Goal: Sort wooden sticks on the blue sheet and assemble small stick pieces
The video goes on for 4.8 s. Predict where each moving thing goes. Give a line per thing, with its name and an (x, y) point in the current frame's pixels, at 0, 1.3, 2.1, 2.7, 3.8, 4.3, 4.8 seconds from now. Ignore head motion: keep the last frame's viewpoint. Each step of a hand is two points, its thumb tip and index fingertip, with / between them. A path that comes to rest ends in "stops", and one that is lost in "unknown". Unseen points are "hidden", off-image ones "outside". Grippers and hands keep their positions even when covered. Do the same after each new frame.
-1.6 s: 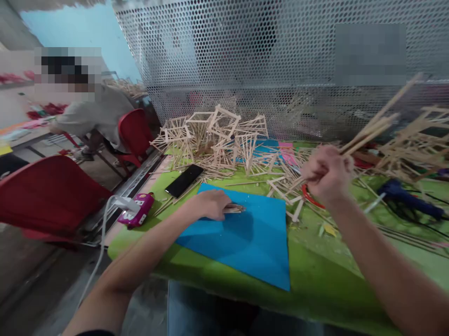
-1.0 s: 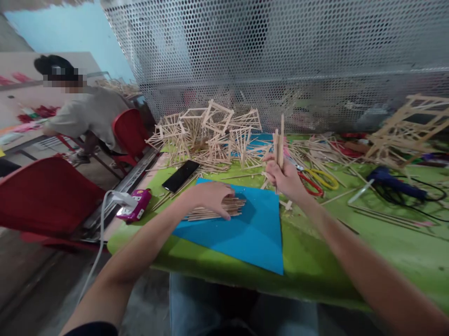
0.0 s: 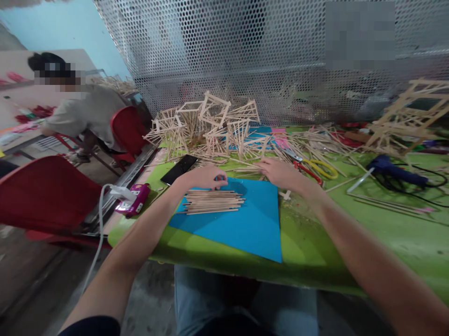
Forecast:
thin wooden stick: hidden hidden (253, 155) (243, 169) (242, 181) stops
left hand: (228, 184)/(225, 187) (230, 179)/(229, 178) (233, 167)/(233, 165) (242, 175)/(245, 165) (248, 189)/(245, 186) (248, 188)/(246, 189) (247, 189)/(245, 182)
right hand: (260, 170)/(253, 165) (254, 169)/(253, 170) (265, 151)/(257, 151) (259, 171)/(253, 169) (254, 184)/(250, 185) (252, 183)/(253, 185) (252, 184)/(249, 185)

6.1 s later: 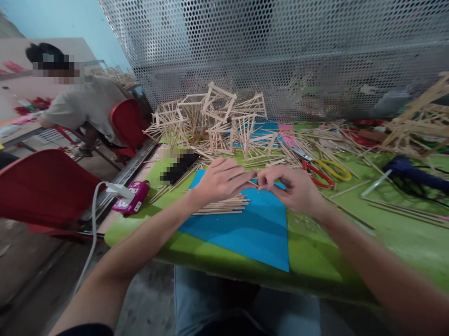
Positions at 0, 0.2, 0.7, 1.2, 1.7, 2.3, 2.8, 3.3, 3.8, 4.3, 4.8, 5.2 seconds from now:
thin wooden stick: (244, 179) (245, 180) (245, 180) (244, 179) (242, 178) (233, 176) (232, 176) (233, 180) (233, 178) (232, 177) (236, 179) (238, 180)
left hand: (252, 186)/(251, 175) (252, 187)/(250, 179) (248, 186)/(252, 181) (248, 185)/(253, 178) (249, 182)/(255, 175) (253, 181)/(255, 174) (255, 180)/(258, 174) (255, 180)/(256, 176) (252, 176)/(255, 171) (255, 180)/(258, 176) (255, 183)/(263, 178) (256, 187)/(264, 183)
right hand: (264, 185)/(270, 190) (265, 186)/(270, 195) (268, 191)/(273, 203) (270, 187)/(272, 201) (271, 183)/(273, 196) (270, 180)/(276, 192) (269, 182)/(275, 192) (269, 182)/(282, 198) (265, 178)/(273, 170) (269, 181)/(278, 186) (267, 183)/(289, 197) (268, 187)/(293, 205)

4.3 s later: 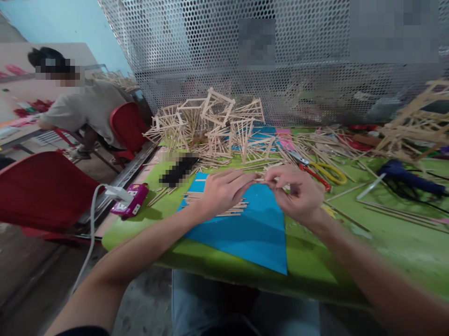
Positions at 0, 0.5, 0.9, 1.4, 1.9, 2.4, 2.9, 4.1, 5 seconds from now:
thin wooden stick: hidden hidden hidden hidden hidden hidden hidden (251, 162) (242, 165)
left hand: (253, 183)/(256, 179) (252, 186)/(260, 181) (253, 190)/(261, 186) (244, 175)/(251, 176) (240, 179)/(237, 178) (236, 184)/(234, 183) (229, 173)/(227, 174) (231, 183)/(227, 182) (235, 163)/(235, 163)
right hand: (267, 184)/(275, 189) (265, 186)/(285, 199) (265, 190)/(290, 207) (267, 184)/(284, 181) (281, 161)/(279, 163) (293, 154)/(290, 155) (281, 164)/(275, 161) (264, 164)/(261, 163) (254, 168)/(250, 166)

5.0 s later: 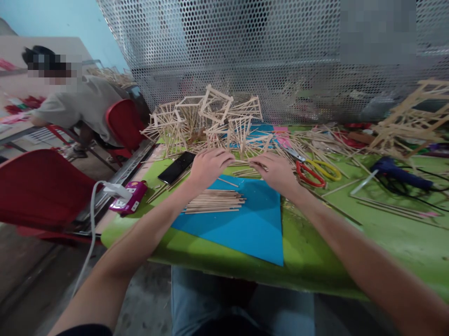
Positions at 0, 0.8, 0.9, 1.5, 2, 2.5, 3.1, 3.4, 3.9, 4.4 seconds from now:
thin wooden stick: (240, 162) (235, 147) (240, 151) (217, 167) (217, 169) (218, 169) (228, 182) (227, 179) (229, 178) (238, 183)
left hand: (234, 160)/(233, 160) (219, 141)/(219, 141) (224, 146)/(225, 146) (245, 177)/(246, 171) (248, 182)/(246, 176) (245, 182)/(240, 183) (249, 185)/(256, 179) (249, 181)/(252, 176) (252, 179)/(254, 176) (257, 178)/(255, 186)
right hand: (252, 165)/(248, 163) (259, 160)/(261, 142) (261, 161)/(257, 149) (259, 174)/(253, 154) (253, 185)/(255, 178) (258, 184)/(265, 190) (270, 189)/(272, 199) (261, 182)/(263, 180) (267, 179)/(273, 189) (272, 177)/(273, 189)

